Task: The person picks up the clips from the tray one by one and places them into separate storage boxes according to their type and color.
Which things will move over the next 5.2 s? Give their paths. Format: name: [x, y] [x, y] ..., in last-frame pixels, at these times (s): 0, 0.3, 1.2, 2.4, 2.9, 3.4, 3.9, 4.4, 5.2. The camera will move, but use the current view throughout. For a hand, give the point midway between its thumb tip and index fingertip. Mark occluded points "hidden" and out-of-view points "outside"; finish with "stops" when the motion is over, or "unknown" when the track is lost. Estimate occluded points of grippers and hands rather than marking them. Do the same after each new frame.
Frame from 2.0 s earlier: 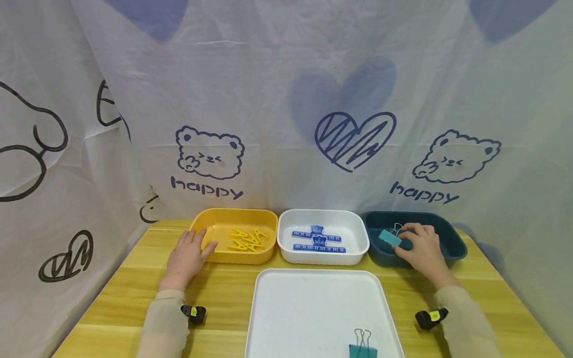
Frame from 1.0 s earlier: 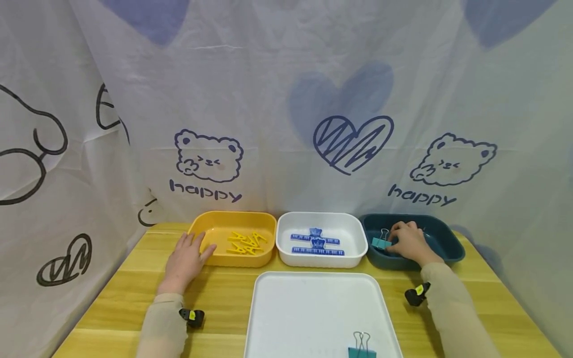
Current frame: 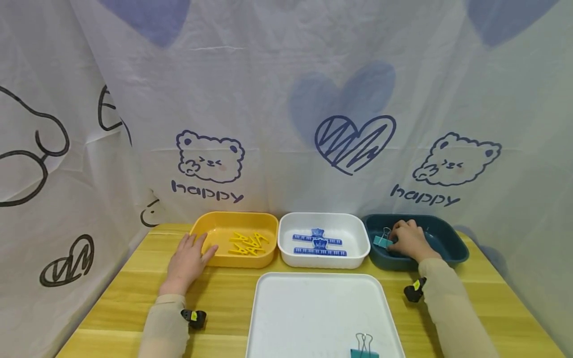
teal binder clip: [364, 353] [364, 353] [364, 353] [364, 353] [364, 353] [364, 353] [364, 353] [365, 357] [361, 341]
left hand: [213, 236] [213, 236] [213, 236] [225, 237] [226, 238] unknown
right hand: [381, 243] [382, 241] [393, 242] [387, 274] [380, 280] [367, 306] [358, 327] [358, 327] [356, 315]

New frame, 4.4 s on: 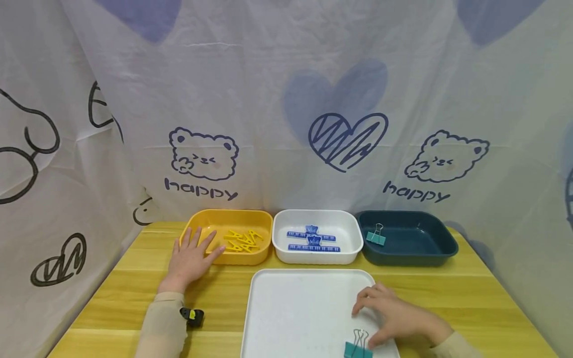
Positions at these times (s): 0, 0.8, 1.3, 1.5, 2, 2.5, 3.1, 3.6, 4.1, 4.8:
teal binder clip: [358, 350] [354, 334] [354, 331] [354, 331] [353, 327] [354, 318] [362, 301] [375, 286] [386, 275] [402, 257]
right hand: [351, 321] [349, 309] [350, 319] [351, 321] [351, 319] [353, 312] [361, 298] [374, 285] [387, 275] [401, 260]

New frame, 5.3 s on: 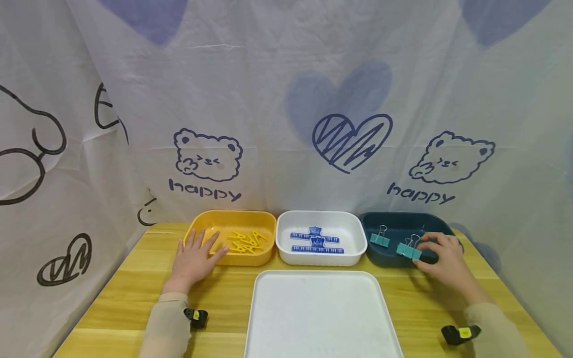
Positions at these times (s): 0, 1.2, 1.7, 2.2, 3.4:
right hand: [409, 254] [407, 242] [403, 244] [399, 246] [404, 237]

